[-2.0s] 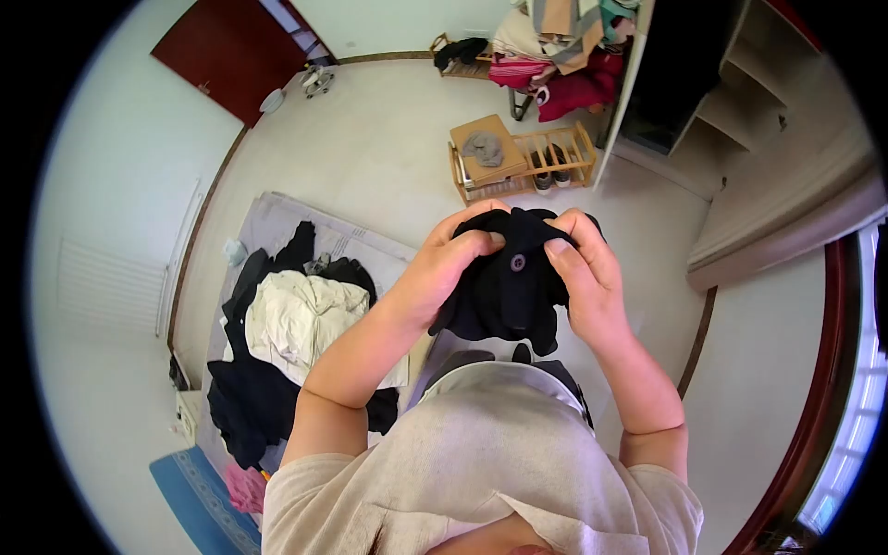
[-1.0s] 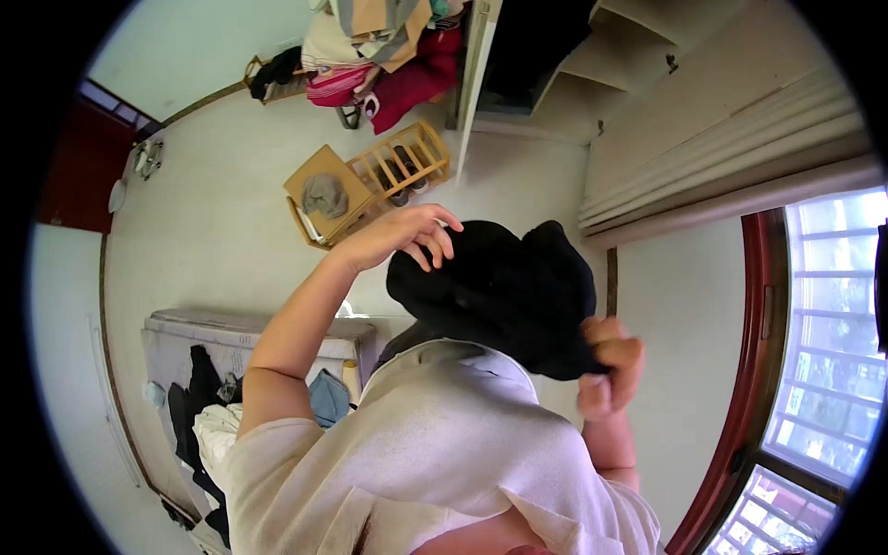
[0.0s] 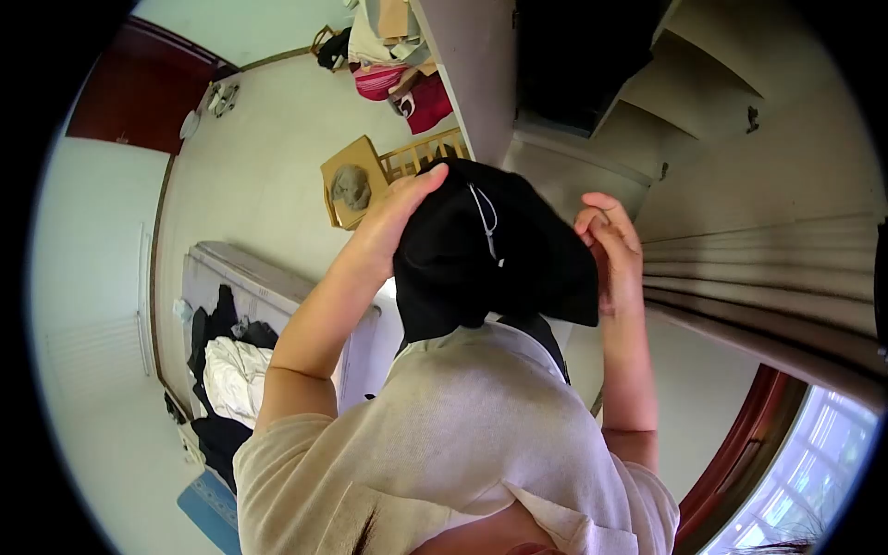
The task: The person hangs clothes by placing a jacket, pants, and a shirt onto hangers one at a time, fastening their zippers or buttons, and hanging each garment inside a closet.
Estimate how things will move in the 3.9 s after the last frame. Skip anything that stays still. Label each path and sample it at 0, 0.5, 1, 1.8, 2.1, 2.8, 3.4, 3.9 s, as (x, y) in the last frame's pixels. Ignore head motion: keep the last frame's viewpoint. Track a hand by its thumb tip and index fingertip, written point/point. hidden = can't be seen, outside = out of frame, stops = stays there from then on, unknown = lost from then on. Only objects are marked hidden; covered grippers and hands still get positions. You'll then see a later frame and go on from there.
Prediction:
black buttoned garment: (486, 253) (407, 203) (337, 221) (398, 205) (432, 171) (490, 104) (462, 116) (426, 141)
left hand: (437, 161)/(464, 182) (375, 144)/(410, 144) (318, 192)/(347, 154) (386, 200)/(406, 171) (427, 189)/(440, 158) (491, 140)/(477, 120) (435, 138)/(425, 121) (381, 154)/(379, 129)
right hand: (598, 218)/(587, 199) (541, 182)/(545, 154) (416, 517)/outside (391, 489)/(384, 494) (551, 15)/(552, 7) outside outside (624, 64)/(617, 62)

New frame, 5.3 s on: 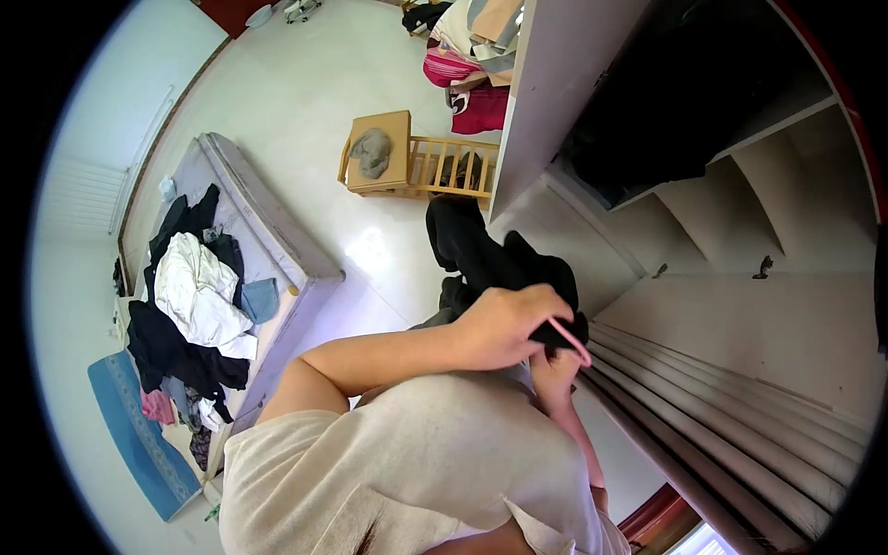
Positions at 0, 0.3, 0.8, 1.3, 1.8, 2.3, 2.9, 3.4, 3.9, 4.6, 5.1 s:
black buttoned garment: (497, 261) (528, 287) (475, 274) (388, 270) (414, 259) (476, 273) (514, 272) (522, 275) (544, 290) (569, 308) (576, 316)
pink hanger: (566, 340) (618, 398) (524, 274) (395, 249) (375, 221) (446, 227) (507, 253) (537, 265) (579, 306) (558, 302) (533, 336)
left hand: (544, 341)/(566, 317) (524, 352)/(548, 314) (463, 262)/(443, 235) (370, 266)/(350, 245) (346, 240)/(337, 224) (382, 251)/(377, 226) (449, 271)/(450, 247) (444, 259)/(455, 242) (473, 300)/(482, 286) (499, 280)/(502, 258) (509, 316)/(510, 287)
right hand: (539, 336)/(540, 328) (563, 360)/(572, 352) (595, 286)/(571, 272) (465, 248)/(470, 227) (535, 262)/(534, 239) (579, 292)/(582, 270) (613, 263)/(611, 248) (613, 281)/(618, 265) (624, 293)/(640, 279) (580, 334)/(653, 300) (542, 371)/(578, 341)

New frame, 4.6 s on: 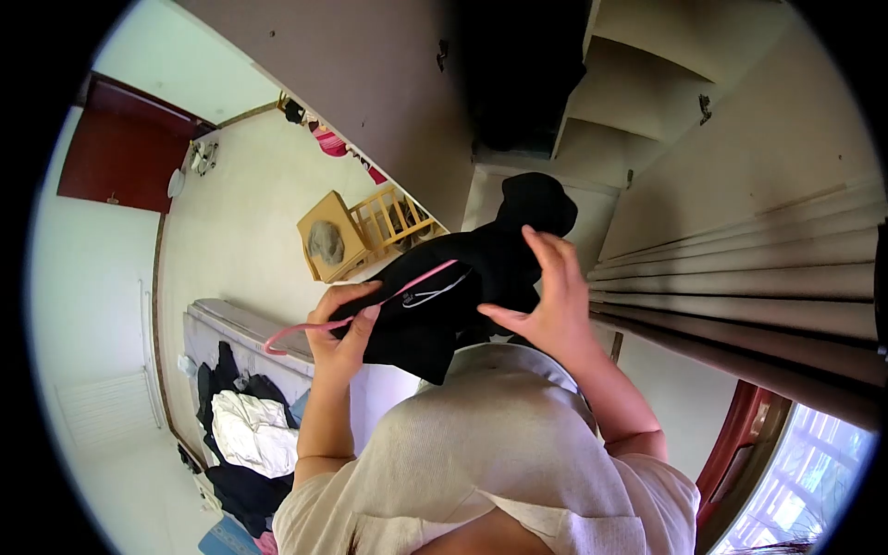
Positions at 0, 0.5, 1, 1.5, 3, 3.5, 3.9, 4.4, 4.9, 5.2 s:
black buttoned garment: (451, 289) (461, 286) (483, 314) (502, 303) (495, 58) (497, 39) (510, 46) (508, 45) (482, 21) (471, 19)
pink hanger: (386, 300) (369, 336) (445, 297) (514, 289) outside outside hidden hidden hidden hidden
left hand: (375, 304)/(370, 286) (412, 324)/(398, 301) (420, 299)/(410, 271) (473, 288)/(466, 267) outside (513, 18)/outside outside (509, 7)/outside (517, 8)/outside (501, 9)/outside
right hand: (490, 301)/(529, 228) (453, 356)/(468, 313) (531, 328)/(563, 313) (576, 346)/(586, 304) outside outside outside outside (524, 24)/(533, 9) (550, 28)/(570, 23)

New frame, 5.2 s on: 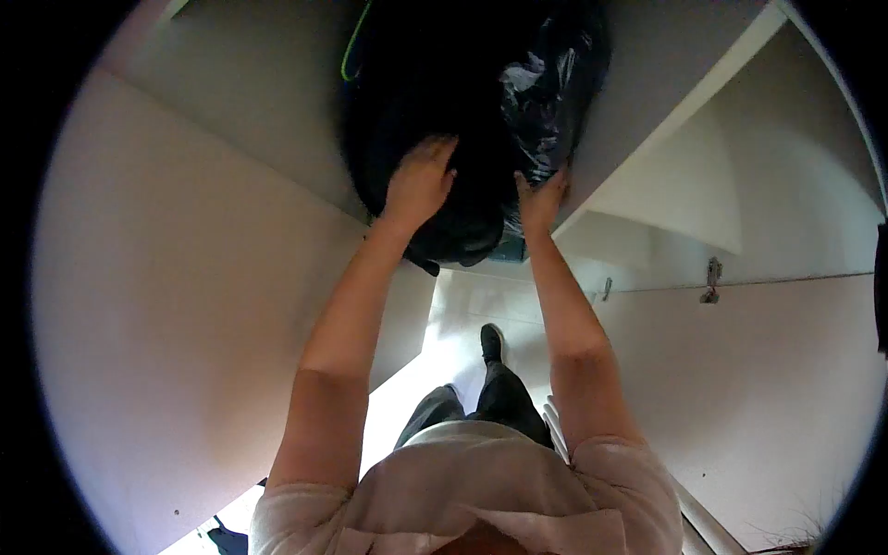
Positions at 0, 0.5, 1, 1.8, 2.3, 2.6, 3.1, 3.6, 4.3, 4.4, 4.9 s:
black buttoned garment: (423, 118) (424, 138) (430, 148) (426, 122) (448, 141) (441, 139) (480, 131) (480, 131) hidden hidden hidden
dark garment in clear plastic cover: (548, 104) (555, 197) (576, 246) (526, 156) (522, 138) (549, 130) (574, 129) (574, 129) hidden hidden hidden
left hand: (448, 167)/(452, 138) (468, 225)/(468, 189) (431, 182)/(416, 170) (434, 203)/(394, 173) (423, 195)/(399, 172) (422, 230)/(403, 203) (476, 336)/(483, 301) (396, 467)/(401, 456) outside outside outside
right hand: (528, 173)/(560, 163) (575, 223)/(571, 209) (650, 238)/(636, 229) (519, 171)/(545, 162) (489, 245)/(530, 216) (510, 169)/(528, 150) (505, 318)/(526, 297) (465, 473)/(468, 471) (489, 474)/(492, 473) (482, 478)/(485, 478) (376, 523)/(378, 520)

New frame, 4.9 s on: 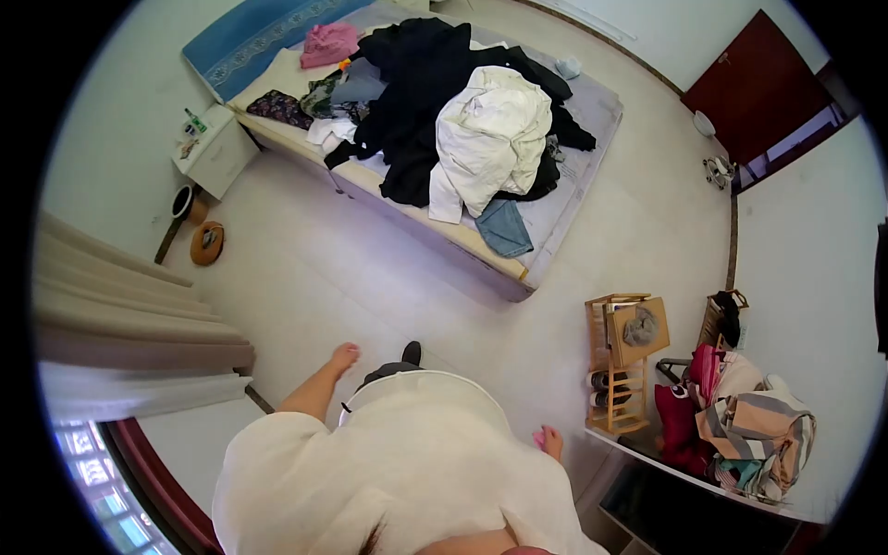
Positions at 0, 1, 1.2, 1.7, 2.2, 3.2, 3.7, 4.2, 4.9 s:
cream white jacket: (491, 139) (491, 132) (492, 133) (488, 120) (500, 152) (541, 378) (579, 476) (619, 487) (646, 485)
left hand: (358, 355)/(359, 351) (357, 213)/(357, 216) (407, 156)/(406, 159) (484, 107)/(493, 117) (445, 139)/(465, 146) (606, 271)/(621, 292) (636, 395)/(643, 404) (688, 430)/(686, 437) (707, 447)/(713, 447)
right hand: (543, 428)/(541, 427) (512, 150)/(519, 149) (515, 145)/(515, 145) (481, 132)/(480, 131) (519, 126)/(529, 136) (538, 502)/(544, 499) (617, 553)/outside outside outside

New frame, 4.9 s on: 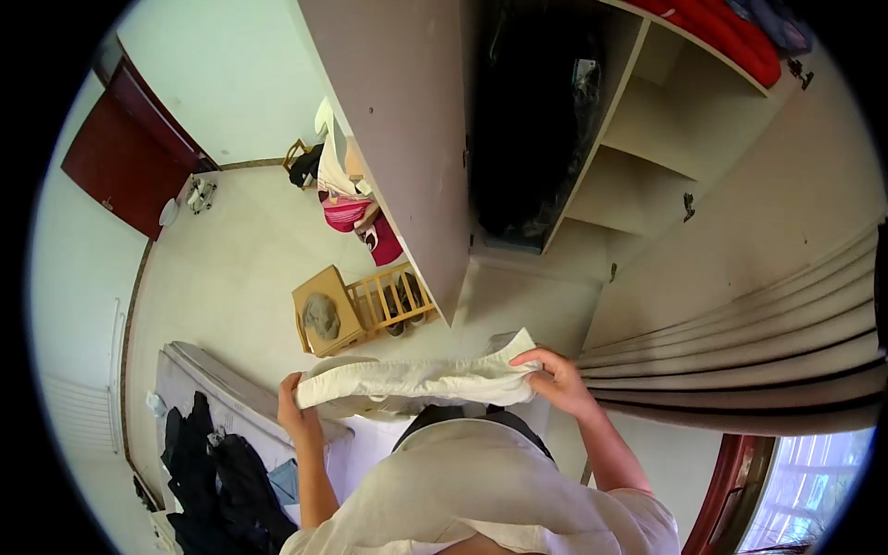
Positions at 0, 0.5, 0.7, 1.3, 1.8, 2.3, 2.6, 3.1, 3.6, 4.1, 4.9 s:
cream white jacket: (420, 382) (425, 314) (422, 306) (425, 301) (422, 298) (388, 312) (343, 331) (391, 388) (406, 430) (359, 419) (323, 411)
purple hanger: hidden hidden hidden hidden (539, 55) (535, 181) (477, 338) (490, 399) (421, 391) (371, 406) (300, 420)
left hand: (306, 392)/(304, 377) (354, 344)/(353, 344) (378, 331)/(376, 335) (379, 338)/(376, 343) (371, 329)/(371, 330) (331, 328)/(333, 315) (312, 325)/(307, 317) (438, 439)/(430, 411) (359, 419)/(352, 416) (300, 431)/(296, 420) (260, 450)/(258, 438)
right hand: (529, 381)/(515, 367) (531, 223)/(525, 215) (524, 108)/(520, 107) (506, 33)/(511, 39) (527, 81)/(524, 80) (545, 181)/(542, 172) (497, 337)/(487, 327) (441, 394)/(443, 384) (459, 394)/(458, 375) (419, 390)/(413, 371) (389, 336)/(377, 318)

